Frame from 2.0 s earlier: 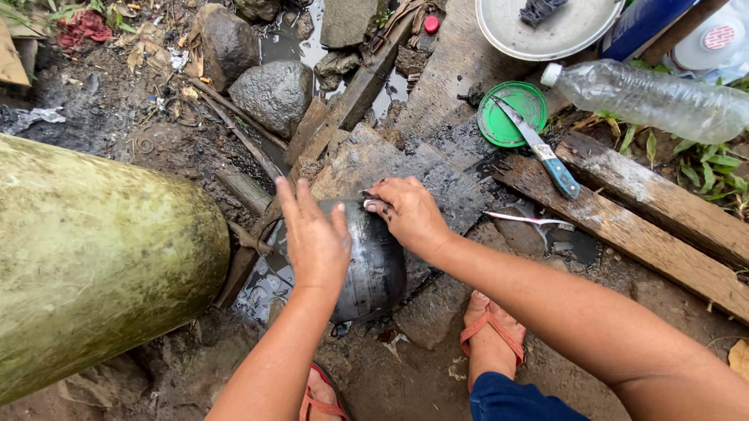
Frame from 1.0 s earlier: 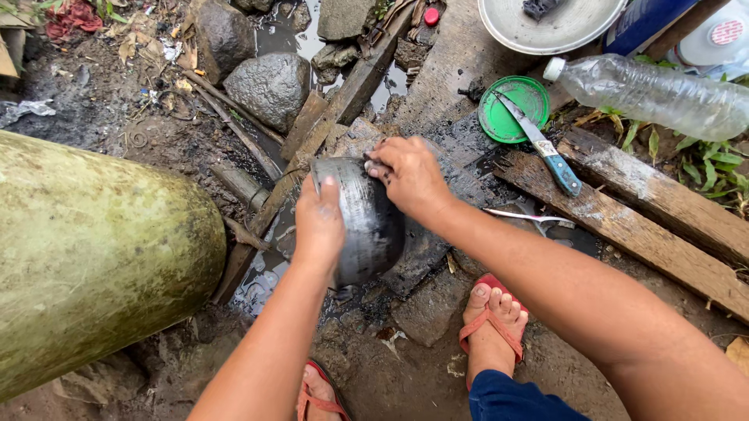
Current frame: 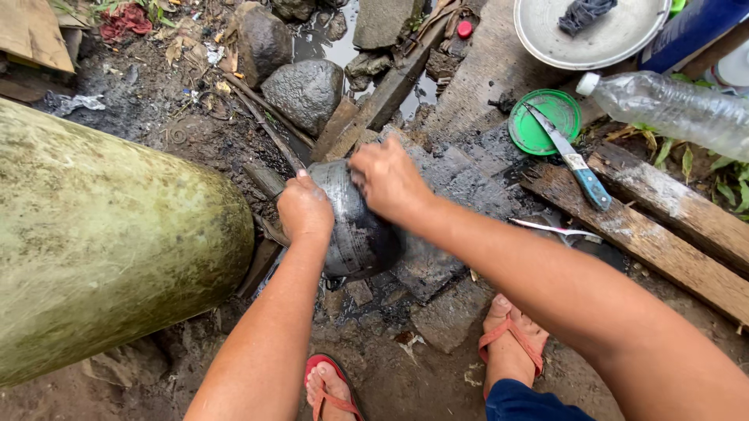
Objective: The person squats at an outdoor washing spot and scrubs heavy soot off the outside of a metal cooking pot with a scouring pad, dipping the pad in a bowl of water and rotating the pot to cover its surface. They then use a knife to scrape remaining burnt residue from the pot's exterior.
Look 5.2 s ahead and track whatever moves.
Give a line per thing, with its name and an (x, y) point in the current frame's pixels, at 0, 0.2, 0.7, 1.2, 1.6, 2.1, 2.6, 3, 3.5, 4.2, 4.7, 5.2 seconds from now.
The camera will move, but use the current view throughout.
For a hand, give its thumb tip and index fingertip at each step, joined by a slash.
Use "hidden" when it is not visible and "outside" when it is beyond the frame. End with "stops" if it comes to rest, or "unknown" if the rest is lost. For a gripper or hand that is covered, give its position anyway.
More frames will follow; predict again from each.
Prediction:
small dark scouring pad: (357, 175) (361, 182) (371, 199) (374, 188) (369, 199) (367, 185) (364, 197) (362, 190) (357, 199) (386, 191) (379, 184) (367, 175)
right hand: (354, 174)/(352, 171) (366, 223)/(352, 215) (372, 206)/(363, 197) (377, 191)/(365, 179) (373, 201)/(364, 190) (372, 188)/(363, 180) (368, 200)/(360, 196) (367, 193)/(361, 187) (361, 204)/(355, 202) (384, 193)/(385, 187) (378, 182)/(374, 174) (364, 176)/(364, 166)

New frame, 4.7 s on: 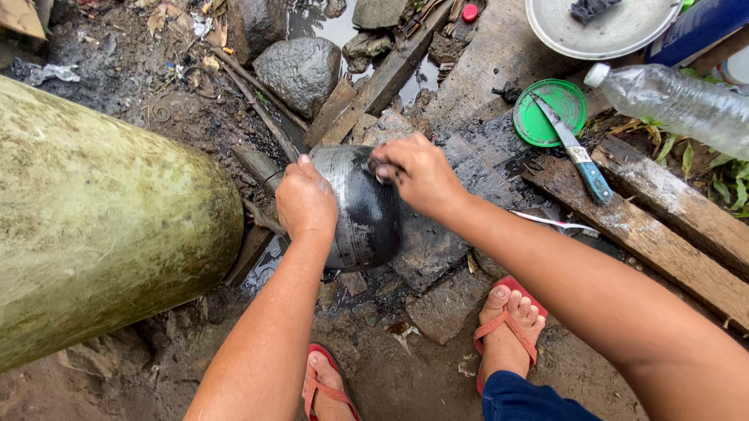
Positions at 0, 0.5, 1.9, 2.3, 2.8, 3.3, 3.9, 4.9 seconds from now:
small dark scouring pad: (379, 170) (367, 159) (369, 163) (380, 182) (374, 177) (377, 181) (356, 208) (400, 155)
left hand: (303, 155)/(309, 176) (303, 158)/(308, 177) (306, 183)/(307, 192) (306, 185)/(311, 202) (305, 180)/(309, 195) (303, 175)/(309, 189) (303, 173)/(306, 191) (304, 169)/(327, 186)
right hand: (378, 167)/(375, 159) (364, 160)/(365, 150) (361, 164)/(369, 158) (372, 184)/(373, 175) (370, 181)/(369, 171) (369, 184)/(375, 171) (366, 211)/(353, 203) (386, 160)/(395, 145)

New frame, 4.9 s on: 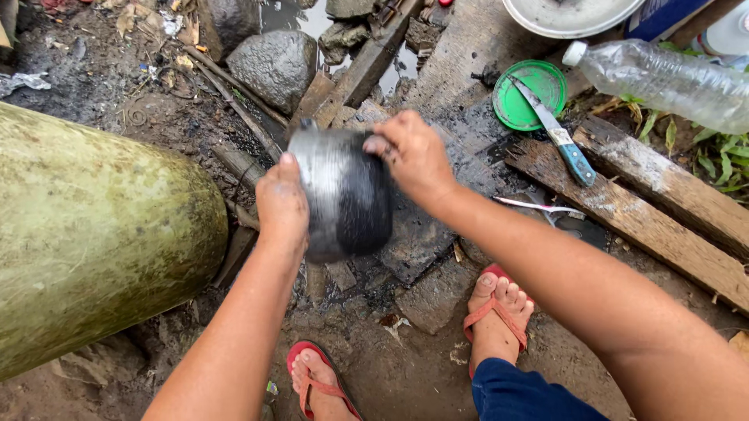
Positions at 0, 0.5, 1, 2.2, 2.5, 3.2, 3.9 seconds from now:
soot-blackened metal cooking pot: (339, 194) (362, 191) stops
small dark scouring pad: (378, 143) (391, 144) (385, 178) (398, 158) (408, 151) (395, 169) hidden
left hand: (283, 161)/(309, 178) (315, 134)/(319, 157) (318, 129)/(321, 154) (310, 129)/(315, 153) (314, 143)/(319, 166) (310, 131)/(316, 155) (311, 134)/(316, 157)
right hand: (365, 148)/(373, 133) (392, 150)/(390, 130) (383, 182)/(379, 168) (390, 163)/(401, 151) (399, 153)/(410, 141) (388, 175)/(402, 162) (435, 192)/(402, 149)

